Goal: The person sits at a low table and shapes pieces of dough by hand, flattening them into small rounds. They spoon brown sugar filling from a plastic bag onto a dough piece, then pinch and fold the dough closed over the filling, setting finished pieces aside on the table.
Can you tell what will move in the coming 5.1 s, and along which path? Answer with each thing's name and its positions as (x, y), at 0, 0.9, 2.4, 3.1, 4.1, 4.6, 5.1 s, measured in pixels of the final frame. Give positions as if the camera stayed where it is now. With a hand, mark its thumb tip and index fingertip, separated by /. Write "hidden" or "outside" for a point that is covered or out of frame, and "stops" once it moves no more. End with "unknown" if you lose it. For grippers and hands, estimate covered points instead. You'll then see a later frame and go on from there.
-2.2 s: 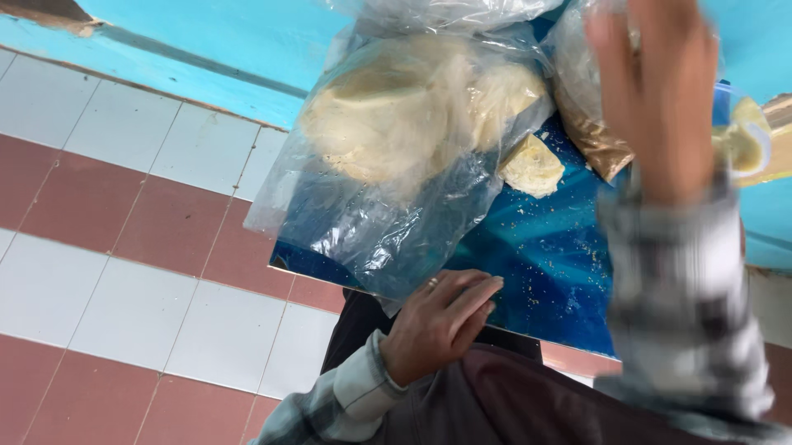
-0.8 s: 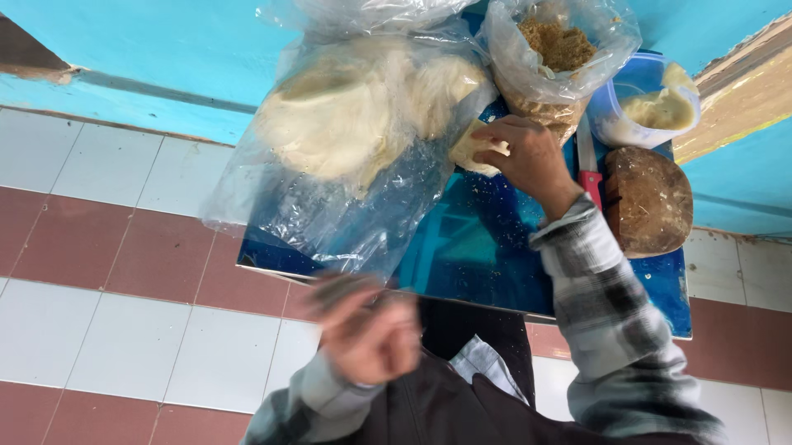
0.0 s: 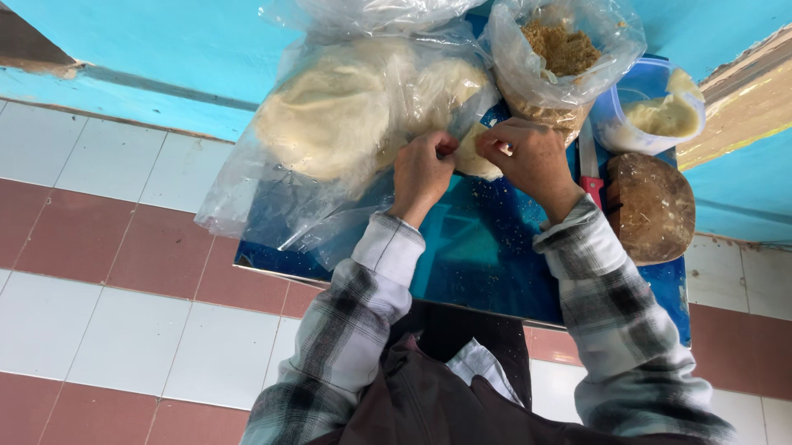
thin triangular dough wrapper: (475, 150) (508, 123) (435, 245) (409, 256) (390, 327) (426, 314) (454, 274)
left hand: (453, 154)/(453, 143) (463, 147)/(455, 148) (432, 237)/(434, 232) (404, 254)/(407, 245) (389, 318)/(393, 311) (422, 302)/(425, 296) (448, 276)/(448, 272)
right hand: (474, 150)/(481, 142) (533, 111)/(526, 112) (497, 249)/(498, 193) (467, 296)/(482, 228) (460, 237)/(504, 192) (521, 227)/(526, 224) (534, 225)/(503, 205)

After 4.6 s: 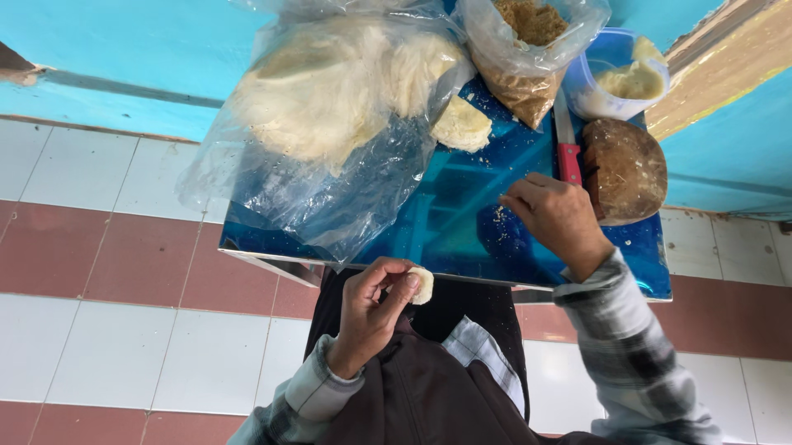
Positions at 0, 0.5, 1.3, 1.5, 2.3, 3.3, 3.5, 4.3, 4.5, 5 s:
thin triangular dough wrapper: (420, 286) (445, 243) (488, 232) (485, 239) (480, 207) (459, 233) (459, 234) (472, 239) stops
left hand: (414, 279)/(417, 273) (438, 249)/(438, 245) (482, 233)/(479, 200) (477, 240)/(475, 202) (458, 242)/(466, 223) (452, 263)/(454, 239) (449, 267)/(453, 244) (462, 268)/(466, 246) stops
right hand: (505, 201)/(510, 198) (517, 198)/(487, 180) (491, 226)/(488, 214) (488, 226)/(484, 220) (512, 205)/(484, 187) (488, 271)/(531, 221) (474, 265)/(514, 220) (489, 263)/(491, 220) (473, 273)/(471, 222) (513, 262)/(504, 216)

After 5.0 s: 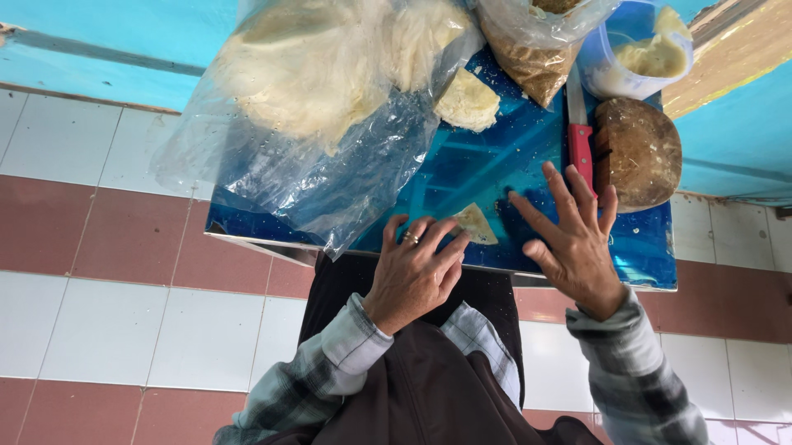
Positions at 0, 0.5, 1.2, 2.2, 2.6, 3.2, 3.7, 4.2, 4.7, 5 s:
left hand: (459, 258)/(465, 238) (454, 261)/(462, 233) (449, 263)/(455, 244) (451, 257)/(457, 241) (454, 258)/(459, 244) (454, 259)/(462, 235) (458, 252)/(460, 221) (458, 252)/(460, 224) (452, 243)/(461, 225) (443, 242)/(449, 223)
right hand: (516, 250)/(508, 200) (485, 269)/(487, 213) (495, 284)/(482, 231) (507, 210)/(504, 198) (632, 88)/(652, 66) (652, 94)/(653, 69) (504, 225)/(469, 211) (517, 222)/(482, 208) (621, 46)/(628, 18) (586, 0)/(581, 2)

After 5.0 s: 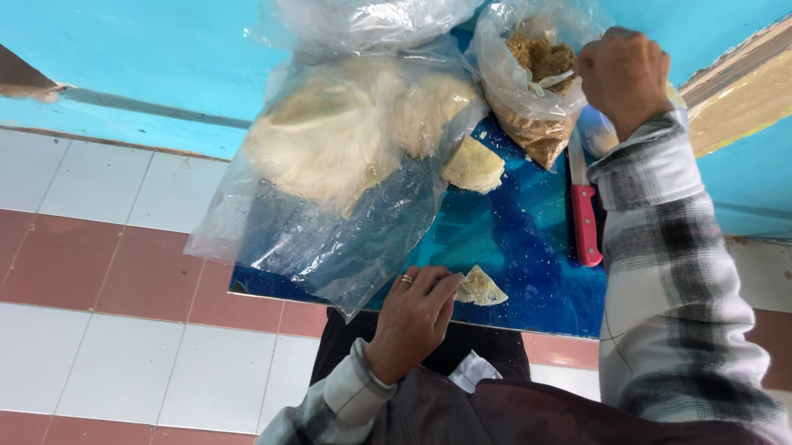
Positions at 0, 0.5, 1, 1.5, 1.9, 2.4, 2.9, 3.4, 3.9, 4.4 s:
small white plastic spoon: (557, 79) (551, 74) (574, 67) (584, 159) (497, 279) (491, 283) (491, 282) (491, 283) (516, 256) (552, 81)
left hand: (452, 293)/(457, 275) (456, 289)/(450, 283) (456, 289)/(450, 288) (449, 292)/(441, 284) (451, 289)/(442, 281) (451, 290)/(443, 286) (458, 288)/(446, 284) stops
right hand: (585, 65)/(580, 66) (569, 61)/(562, 59) (602, 62)/(595, 56) (620, 169)/(614, 159) (530, 284)/(524, 277) (524, 290)/(518, 286) (521, 292)/(515, 287) (523, 291)/(518, 286) (560, 250)/(551, 245) (578, 61)/(584, 42)

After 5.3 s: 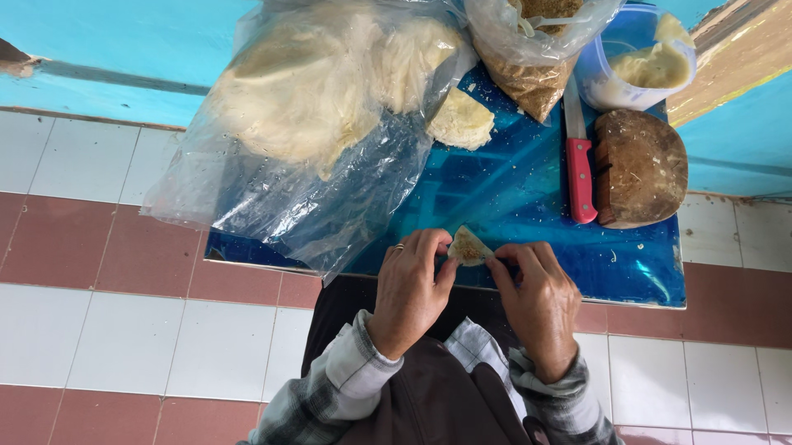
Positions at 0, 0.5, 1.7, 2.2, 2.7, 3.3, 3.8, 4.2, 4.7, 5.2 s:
thin triangular dough wrapper: (468, 247) (467, 243) (464, 236) (463, 235) (468, 233) (468, 231) hidden hidden hidden (471, 234)
left hand: (455, 261)/(447, 241) (461, 262)/(460, 247) (461, 254)/(459, 246) (460, 252)/(455, 244) (460, 238)/(456, 237) (463, 241)/(458, 237) (460, 243)/(459, 232) (460, 234)/(456, 227) (457, 225)/(463, 215) (463, 228)/(472, 221)
right hand: (491, 260)/(502, 255) (479, 262)/(487, 254) (470, 247)/(473, 234) (471, 244)/(473, 233) (471, 255)/(474, 240) (473, 234)/(478, 222) (471, 231)/(475, 221) (473, 235)/(476, 226) (478, 230)/(477, 216) (505, 221)/(501, 196)

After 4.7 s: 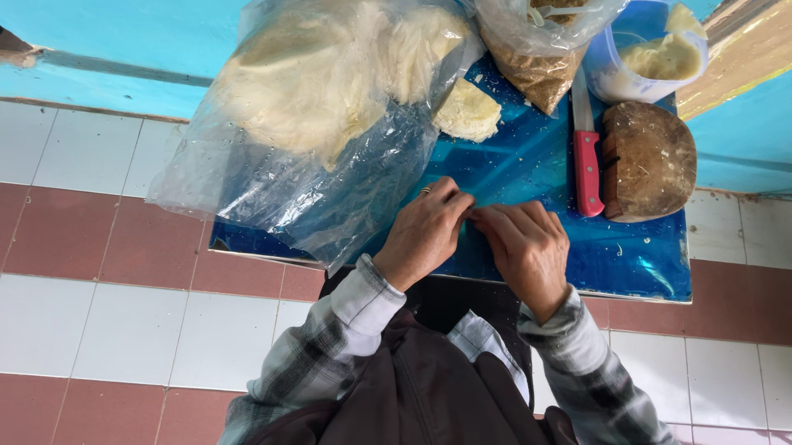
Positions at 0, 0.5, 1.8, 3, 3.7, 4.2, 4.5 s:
thin triangular dough wrapper: (469, 110) (469, 110) (469, 110) (471, 107) (473, 98) (485, 216) (489, 229)
right hand: (483, 224)/(482, 209) (510, 214)/(507, 189) (643, 207)/(648, 211) (479, 97)/(481, 95) (488, 80)/(490, 80) (497, 228)/(492, 218) (502, 256)/(506, 233)

